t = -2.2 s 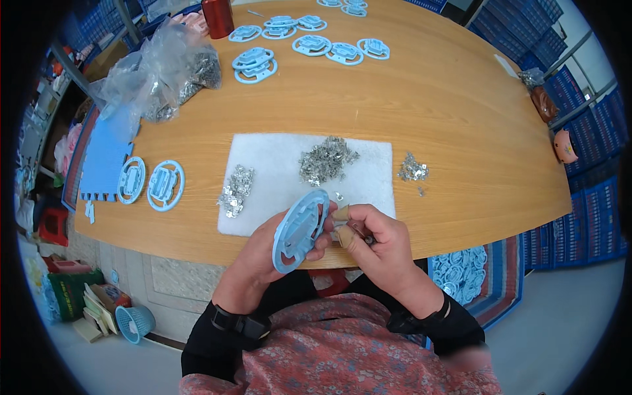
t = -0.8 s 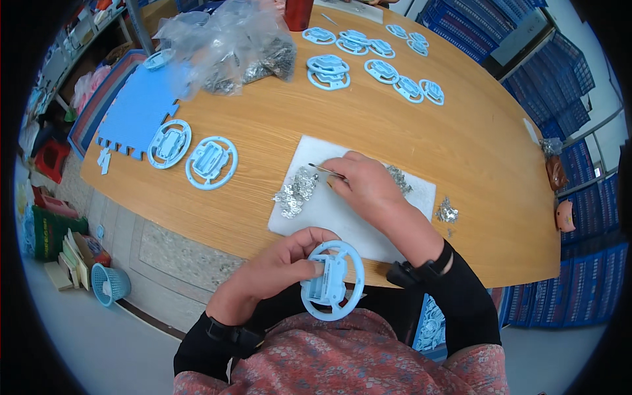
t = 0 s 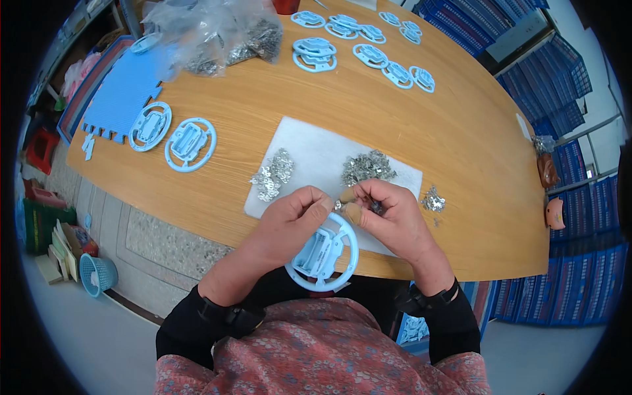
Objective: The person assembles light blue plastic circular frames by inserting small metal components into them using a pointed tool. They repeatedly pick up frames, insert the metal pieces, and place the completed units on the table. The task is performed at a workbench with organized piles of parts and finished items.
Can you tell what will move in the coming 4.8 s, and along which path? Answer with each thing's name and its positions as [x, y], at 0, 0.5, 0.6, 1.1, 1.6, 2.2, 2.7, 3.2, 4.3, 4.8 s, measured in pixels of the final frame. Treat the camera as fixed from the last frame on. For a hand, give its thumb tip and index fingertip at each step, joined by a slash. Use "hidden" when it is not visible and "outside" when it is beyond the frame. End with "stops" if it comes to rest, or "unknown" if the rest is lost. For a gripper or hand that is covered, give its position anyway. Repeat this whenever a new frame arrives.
light blue plastic wheel frame: [321, 253] [330, 238] [328, 239] [325, 244] [326, 243] [329, 242] [329, 242] [328, 242] [329, 242] [339, 249]
thin pointed metal tool: [374, 205] [378, 216] [369, 220] [333, 218] [339, 221] [354, 226] [351, 232] [352, 234] hidden [369, 215]
left hand: [328, 203]/[331, 212] [325, 204]/[332, 199] [325, 203]/[332, 200] [330, 204]/[334, 200] [330, 201]/[334, 199] [329, 200]/[334, 198] [328, 200]/[332, 199] [328, 201]/[334, 200] [327, 203]/[332, 203] [332, 211]/[344, 211]
right hand: [356, 213]/[354, 202] [366, 229]/[365, 223] [358, 234]/[359, 224] [342, 232]/[344, 220] [349, 250]/[339, 229] [356, 241]/[353, 217] [360, 247]/[348, 223] [360, 243]/[348, 226] [366, 242]/[349, 224] [367, 230]/[357, 228]

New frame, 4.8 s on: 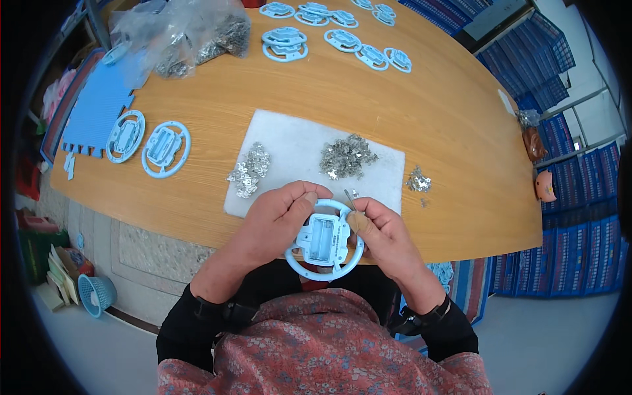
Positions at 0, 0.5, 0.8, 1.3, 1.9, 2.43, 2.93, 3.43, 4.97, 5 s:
light blue plastic wheel frame: [324, 240] [321, 233] [318, 233] [307, 224] [472, 267] hidden hidden hidden hidden hidden
light blue plastic wheel frame: [283, 38] [283, 38] [283, 38] [283, 38] [283, 38] [281, 41] [341, 81] [376, 278] [325, 215] [324, 213]
light blue plastic wheel frame: [285, 51] [285, 51] [285, 51] [285, 51] [285, 51] [285, 51] [288, 77] [301, 81] stops
thin pointed metal tool: [351, 201] [365, 203] [357, 217] [373, 213] hidden hidden hidden [431, 270] [406, 176] [402, 178]
left hand: [312, 202]/[325, 200] [312, 216]/[338, 205] [321, 212]/[344, 208] [318, 209]/[349, 190] [249, 130]/[253, 128] [290, 44]/[287, 28] [340, 105]/[349, 58] [351, 310]/[391, 299] [310, 200]/[319, 186] [309, 197]/[318, 182]
right hand: [350, 217]/[340, 217] [366, 223]/[357, 221] [340, 234]/[341, 230] [348, 229]/[346, 221] [478, 276]/[474, 281] [462, 289]/[457, 292] [489, 263]/[481, 258] [410, 273]/[402, 265] [396, 185]/[395, 175] [391, 186]/[390, 176]

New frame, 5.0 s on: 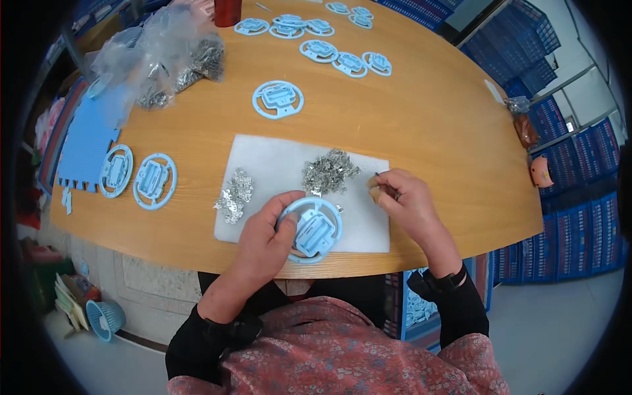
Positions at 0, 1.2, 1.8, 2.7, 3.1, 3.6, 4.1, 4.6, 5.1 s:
light blue plastic wheel frame: [310, 230] [319, 239] [330, 236] [338, 205] [316, 226] [310, 238] [308, 240] [322, 249] [316, 249]
thin pointed metal tool: [386, 187] [339, 216] [361, 204] [389, 186] [371, 217] [338, 217] [328, 221] [363, 215] [369, 214]
left hand: [293, 217]/[301, 201] [320, 217]/[320, 219] [321, 216]/[323, 217] [323, 226]/[304, 175] [308, 205]/[310, 187] [308, 200]/[312, 201] [310, 199]/[313, 201] [307, 235]/[320, 208] [303, 229]/[317, 211]
right hand: [376, 196]/[374, 186] [339, 225]/[336, 210] [344, 219]/[342, 211] [372, 196]/[365, 202] [360, 228]/[361, 217] [336, 230]/[333, 214] [331, 230]/[329, 214] [341, 227]/[332, 232] [341, 225]/[333, 222]

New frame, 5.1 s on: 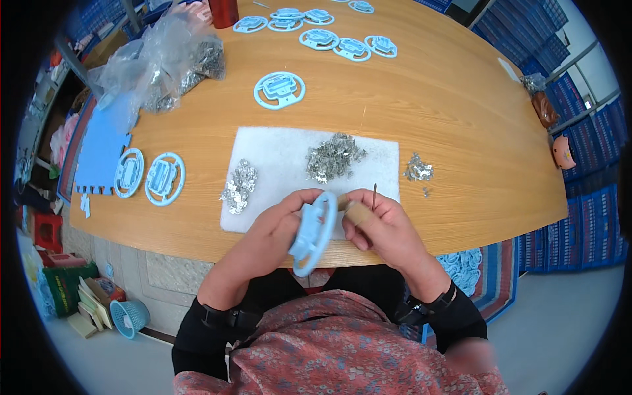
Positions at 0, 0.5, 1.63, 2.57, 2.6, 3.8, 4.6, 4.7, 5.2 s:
light blue plastic wheel frame: [313, 234] [315, 255] [279, 276] [279, 269] [281, 268] [299, 240] stops
thin pointed metal tool: [374, 197] [361, 213] [223, 193] [287, 176] [287, 175] [337, 209] [330, 211] [331, 210] [311, 228]
left hand: [305, 215]/[321, 197] [310, 235]/[329, 220] [270, 269]/[280, 240] [268, 244]/[279, 230] [266, 241]/[277, 230] [285, 213]/[296, 203] stops
right hand: [343, 210]/[337, 208] [332, 232]/[340, 221] [235, 200]/[233, 188] [293, 185]/[292, 177] [294, 185]/[294, 177] [321, 226]/[317, 216] [316, 225]/[317, 216] [316, 225]/[316, 215] [316, 231]/[308, 218]

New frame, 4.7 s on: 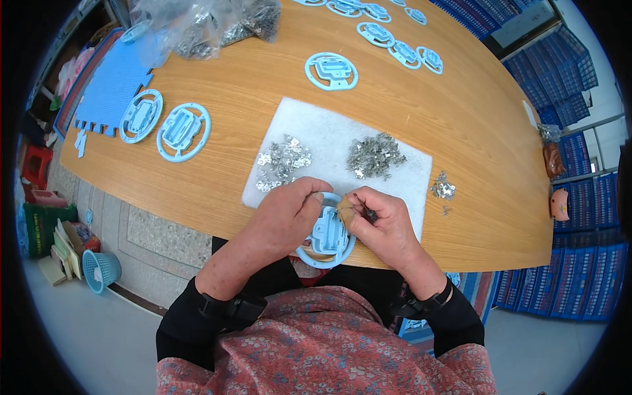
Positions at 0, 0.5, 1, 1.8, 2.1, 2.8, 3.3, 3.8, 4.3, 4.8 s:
light blue plastic wheel frame: [325, 231] [323, 232] [325, 231] [323, 231] [331, 230] [327, 232] [316, 236] [388, 227] [366, 246] [380, 254]
thin pointed metal tool: [364, 208] [342, 222] [347, 211] [370, 207] [378, 205] [380, 206] [388, 203] [426, 251] [455, 217] [438, 217]
left hand: [317, 197]/[323, 192] [317, 197]/[323, 193] [318, 196]/[324, 192] [319, 194]/[324, 190] [320, 197]/[330, 190] [326, 211]/[357, 204] [325, 214]/[367, 206] [367, 231]/[366, 167] [370, 220]/[373, 219] [387, 220]/[391, 221]
right hand: [346, 221]/[348, 210] [345, 226]/[342, 212] [356, 235]/[344, 206] [357, 237]/[343, 214] [373, 219]/[373, 204] [363, 228]/[364, 226] [364, 222]/[369, 222] [400, 250]/[397, 235] [452, 218]/[453, 210] [413, 225]/[412, 217]

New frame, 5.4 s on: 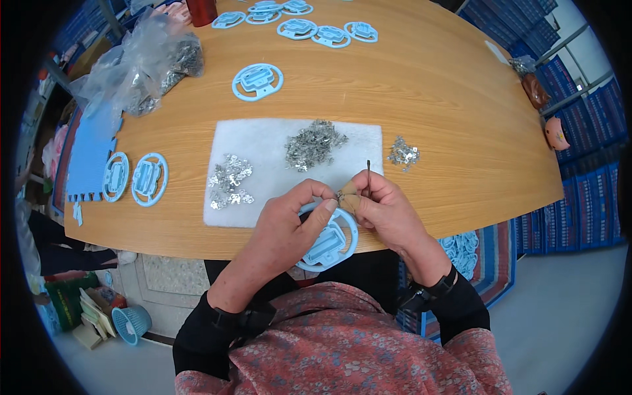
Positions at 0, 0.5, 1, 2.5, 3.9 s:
light blue plastic wheel frame: [323, 238] [317, 240] [309, 227] [309, 226] [278, 219]
thin pointed metal tool: [368, 178] [354, 198] [353, 202] [333, 217] [308, 219]
left hand: [332, 205]/[328, 201] [329, 210]/[325, 207] [295, 194]/[304, 191] [295, 195]/[300, 190] [290, 205]/[313, 190]
right hand: [344, 200]/[343, 196] [357, 214]/[357, 202] [341, 215]/[341, 202] [348, 218]/[332, 201] [311, 238]/[300, 207]

